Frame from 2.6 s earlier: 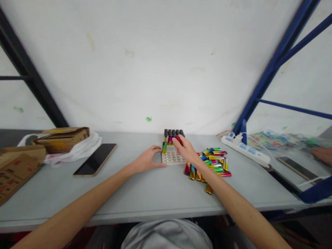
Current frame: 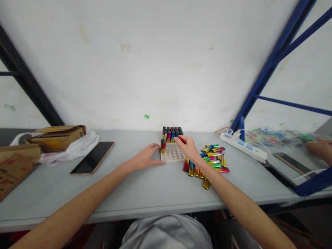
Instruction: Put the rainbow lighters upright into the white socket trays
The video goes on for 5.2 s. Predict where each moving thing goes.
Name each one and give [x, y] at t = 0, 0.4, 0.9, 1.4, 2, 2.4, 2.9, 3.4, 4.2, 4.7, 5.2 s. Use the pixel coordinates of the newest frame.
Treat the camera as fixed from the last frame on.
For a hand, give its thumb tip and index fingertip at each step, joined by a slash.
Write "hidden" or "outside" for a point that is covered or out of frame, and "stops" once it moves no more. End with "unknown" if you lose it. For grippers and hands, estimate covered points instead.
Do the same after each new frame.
red and gold lighter: [182, 140] [179, 140] [165, 147] [163, 148] [163, 148] [163, 148] [163, 148] [163, 148] [163, 148] [163, 148] hidden
blue and gold lighter: hidden hidden hidden hidden hidden [193, 144] [188, 139] [181, 139] [173, 150] [166, 151] [164, 151]
green and gold lighter: hidden hidden hidden hidden hidden hidden hidden [211, 144] [211, 144] [211, 144] [206, 139]
right hand: [174, 137]/[181, 145] [172, 138]/[176, 144] [166, 147]/[170, 151] [176, 146]/[177, 146] [204, 145]/[210, 143] [190, 145]/[192, 140] [184, 135]/[182, 134] [175, 136]/[177, 143] [169, 144]/[176, 149] [163, 153]/[166, 154] [204, 138]/[202, 137]

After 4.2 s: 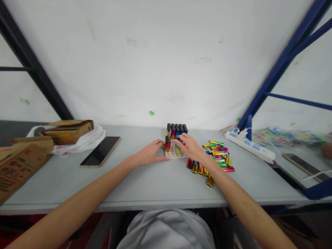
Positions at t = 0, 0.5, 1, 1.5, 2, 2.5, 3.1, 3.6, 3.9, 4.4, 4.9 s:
blue and gold lighter: [177, 147] [170, 148] [168, 148] [168, 148] [168, 148] [168, 148] [168, 148] hidden hidden hidden hidden
green and gold lighter: [216, 142] [216, 142] [211, 138] [208, 134] [193, 135] [190, 138] [177, 147] [170, 150] stops
green and gold lighter: hidden hidden hidden hidden hidden hidden hidden hidden hidden [205, 141] [192, 133]
right hand: [174, 140]/[180, 146] [168, 149]/[170, 151] [209, 136]/[207, 135] [205, 135]/[205, 134] [192, 128]/[189, 134] [182, 135]/[188, 143] [173, 144]/[180, 149] [166, 152]/[171, 154] [181, 139]/[184, 144] [201, 142]/[205, 140] [188, 131]/[188, 136]

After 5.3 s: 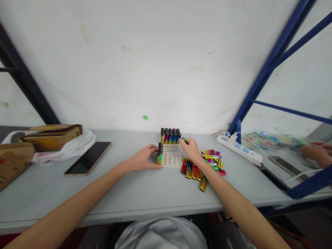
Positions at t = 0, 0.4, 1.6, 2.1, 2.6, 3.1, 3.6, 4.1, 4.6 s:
green and gold lighter: [185, 141] [180, 140] [177, 141] [168, 147] [166, 148] stops
red and gold lighter: hidden hidden hidden hidden hidden [209, 151] [190, 139] [180, 147] [180, 145]
right hand: [179, 138]/[185, 147] [175, 138]/[177, 145] [172, 141]/[176, 146] [166, 146]/[171, 151] [168, 151]/[168, 148] [209, 153]/[207, 150] [190, 138]/[187, 139] [176, 139]/[174, 145] [178, 135]/[181, 149]

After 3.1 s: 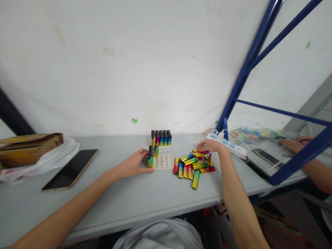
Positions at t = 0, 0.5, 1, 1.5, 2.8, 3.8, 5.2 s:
red and gold lighter: [200, 150] [181, 140] [171, 149] [171, 147] [158, 152] stops
silver and gold lighter: hidden hidden hidden hidden hidden [182, 152] [171, 147]
right hand: [200, 152]/[198, 149] [181, 139]/[178, 140] [166, 141]/[165, 147] [168, 137]/[172, 150] [155, 155]/[160, 155] [184, 155]/[185, 153] [166, 144]/[173, 151]

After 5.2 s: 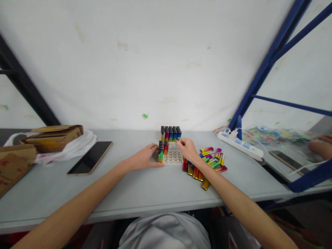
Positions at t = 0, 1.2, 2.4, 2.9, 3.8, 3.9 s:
silver and gold lighter: [181, 142] [166, 150] stops
red and gold lighter: hidden hidden [186, 137] [184, 141] [170, 152] [168, 153]
right hand: [175, 140]/[183, 147] [173, 147]/[175, 150] [186, 132]/[183, 136] [177, 138]/[183, 146] [167, 149]/[173, 156] [168, 150]/[173, 156]

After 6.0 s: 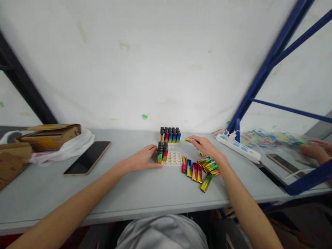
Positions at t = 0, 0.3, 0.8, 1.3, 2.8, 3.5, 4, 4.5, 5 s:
blue and gold lighter: [192, 141] [187, 141] [182, 140] [181, 143] [165, 157] stops
silver and gold lighter: hidden hidden hidden hidden [206, 152] [188, 143] [185, 143] [181, 144] [171, 148]
right hand: [190, 140]/[187, 141] [182, 139]/[184, 142] [177, 138]/[181, 148] [175, 141]/[178, 148] [209, 156]/[206, 153] [187, 133]/[184, 141] [178, 141]/[186, 148] [176, 140]/[178, 146] [169, 147]/[174, 151]

